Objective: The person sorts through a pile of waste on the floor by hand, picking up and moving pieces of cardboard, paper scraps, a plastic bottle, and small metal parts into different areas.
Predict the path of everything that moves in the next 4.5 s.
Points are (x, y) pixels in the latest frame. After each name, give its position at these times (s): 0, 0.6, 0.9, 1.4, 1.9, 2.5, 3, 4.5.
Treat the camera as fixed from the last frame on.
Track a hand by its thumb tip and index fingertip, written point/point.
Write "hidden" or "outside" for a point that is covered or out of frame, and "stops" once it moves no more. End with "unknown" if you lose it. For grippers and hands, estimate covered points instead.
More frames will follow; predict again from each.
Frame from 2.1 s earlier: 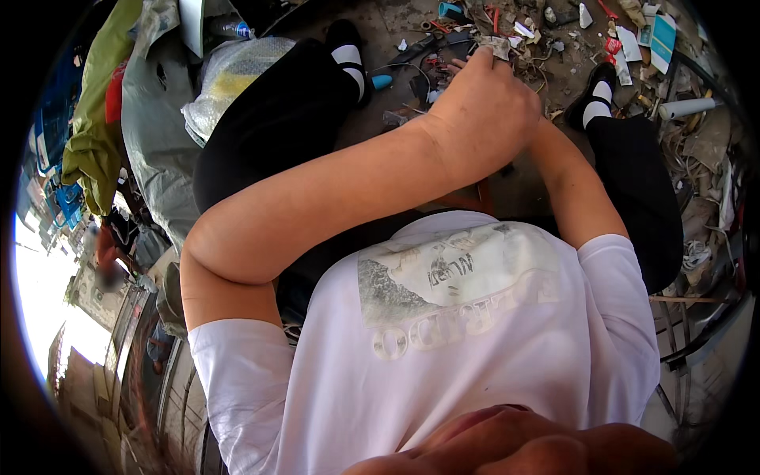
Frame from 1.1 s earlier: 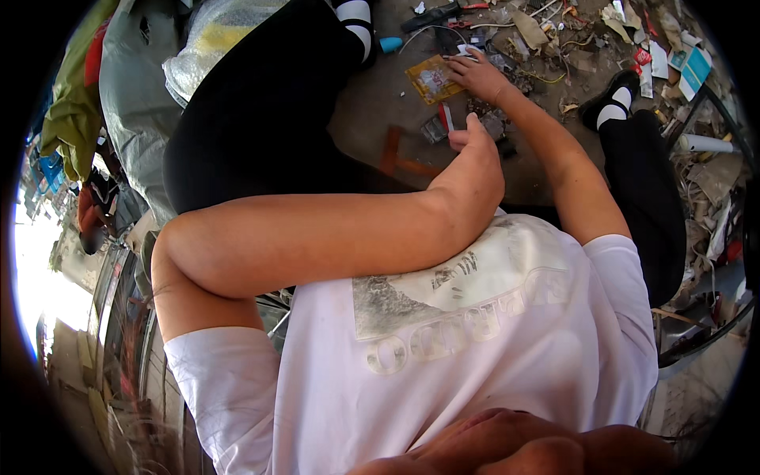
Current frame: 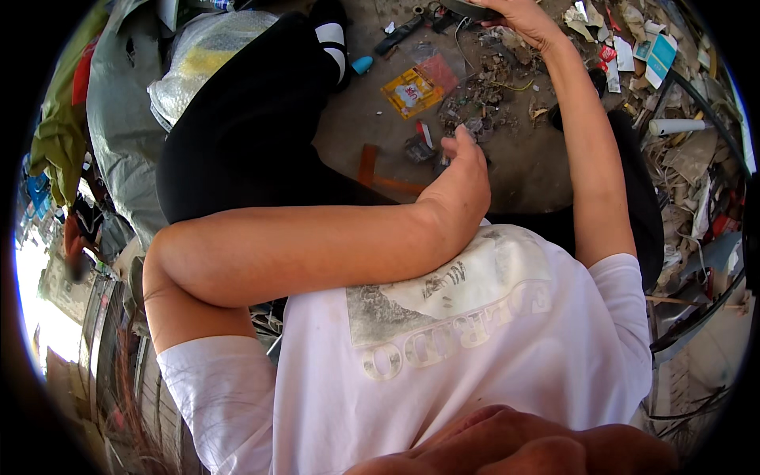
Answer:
red and white plastic strip: (425, 134) (425, 134) (425, 134) (430, 124) (438, 128) (460, 134) (460, 134) (475, 67)
left hand: (451, 193)/(455, 165) (435, 194)/(435, 171) (436, 200)/(431, 184) (431, 191)/(427, 181) (435, 203)/(432, 189) (441, 203)/(437, 193) (439, 202)/(436, 192) (438, 195)/(432, 187)
right hand: (475, 0)/outside (484, 56)/(484, 52) (473, 58)/(474, 50) (431, 153)/(427, 147) (449, 130)/(450, 111) (475, 94)/(476, 78) (463, 106)/(477, 75) (489, 68)/(480, 59)

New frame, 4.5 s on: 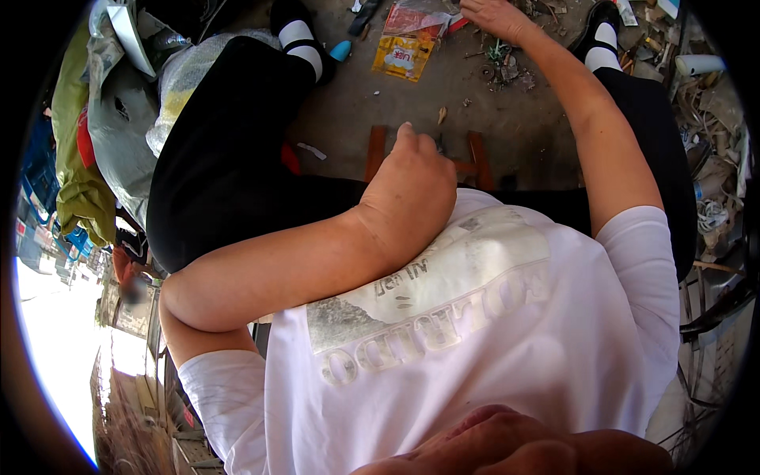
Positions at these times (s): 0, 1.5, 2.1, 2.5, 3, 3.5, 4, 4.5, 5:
red and white plastic strip: (458, 23) outside stops
left hand: (427, 183)/(421, 175) (424, 175)/(417, 164) (421, 172)/(410, 165) (430, 183)/(423, 174) (445, 206)/(437, 199) (438, 191)/(437, 175) (442, 185)/(440, 165) (443, 180)/(445, 159) (443, 188)/(452, 161)
right hand: (481, 19)/(467, 11) (427, 160)/(423, 158) (432, 148)/(433, 146) (433, 134)/(432, 132) (490, 15)/(498, 2) (484, 72)/(481, 59) (535, 21)/(539, 19) (505, 34)/(517, 33) (517, 32)/(520, 27)

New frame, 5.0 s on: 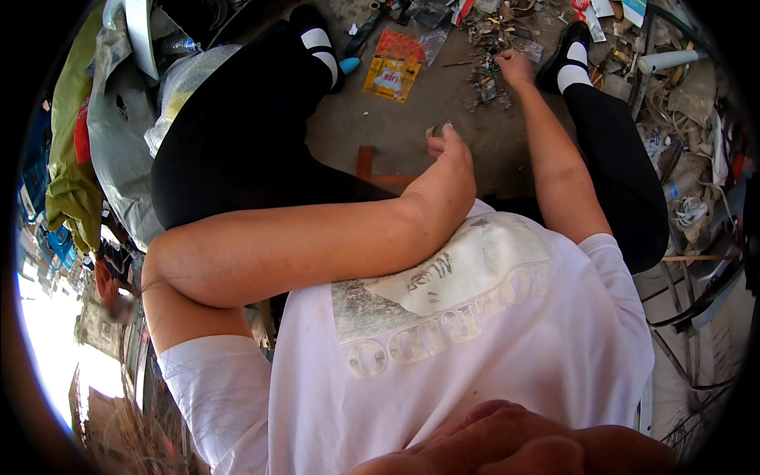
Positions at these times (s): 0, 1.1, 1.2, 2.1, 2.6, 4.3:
handful of small metal scraps: (499, 58) (476, 75) (437, 46) hidden hidden hidden
right hand: (497, 58)/(500, 53) (470, 59)/(472, 60) (430, 31)/(433, 32) (495, 61)/(500, 62) (485, 64)/(493, 59) outside

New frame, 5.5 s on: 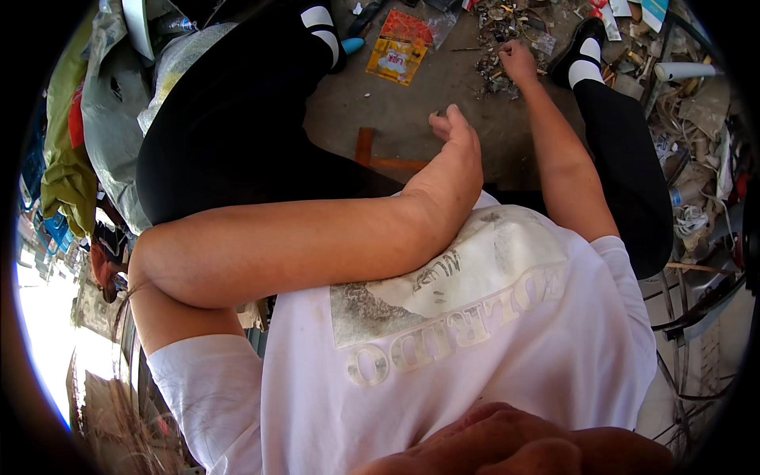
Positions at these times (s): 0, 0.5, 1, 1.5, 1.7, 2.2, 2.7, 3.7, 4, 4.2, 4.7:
handful of small metal scraps: (503, 49) (507, 52) (488, 65) (516, 47) (496, 46) outside hidden hidden hidden hidden hidden
handful of small metal scraps: hidden hidden hidden hidden hidden hidden hidden (498, 78) (478, 92) (498, 79) (490, 66)
right hand: (498, 54)/(504, 49) (501, 53)/(511, 48) (487, 62)/(493, 59) (510, 46)/(519, 47) (494, 42)/(499, 44) outside (432, 7)/(425, 6) (499, 69)/(499, 72) (479, 88)/(481, 94) (499, 72)/(502, 76) (488, 72)/(494, 66)

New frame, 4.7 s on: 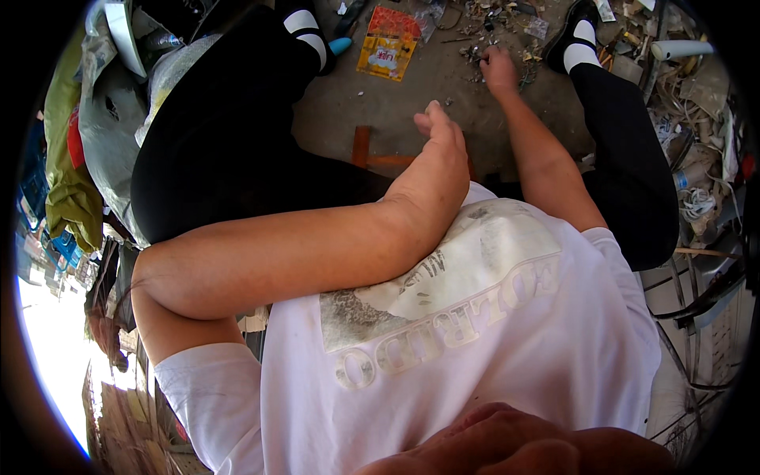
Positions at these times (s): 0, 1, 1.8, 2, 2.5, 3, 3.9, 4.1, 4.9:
handful of small metal scraps: (484, 56) (499, 47) (498, 55) (496, 64) (484, 57) hidden hidden hidden hidden
right hand: (483, 62)/(489, 55) (500, 41)/(499, 42) (495, 51)/(498, 56) (498, 52)/(494, 56) (478, 60)/(484, 58) outside (478, 65)/(490, 64) (475, 64)/(486, 60) (485, 47)/(491, 45)

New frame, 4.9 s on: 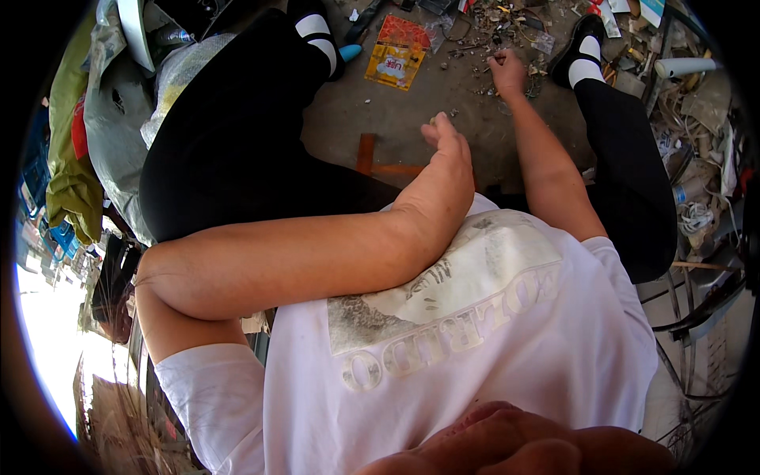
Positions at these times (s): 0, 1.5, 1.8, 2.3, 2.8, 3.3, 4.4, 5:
short dark metal rod: hidden (442, 63) (407, 52) (331, 18) (370, 29) (383, 30) hidden hidden
left hand: (431, 177)/(437, 149) (429, 175)/(432, 145) (421, 175)/(424, 145) (421, 175)/(424, 148) (412, 169)/(421, 138) (398, 158)/(411, 127) (450, 172)/(464, 142) (445, 172)/(463, 143)
right hand: (492, 59)/(498, 57) (441, 68)/(444, 60) (411, 64)/(409, 52) (329, 7)/(320, 12) (378, 34)/(373, 30) (383, 34)/(384, 27) (520, 52)/(532, 50) (494, 43)/(501, 35)

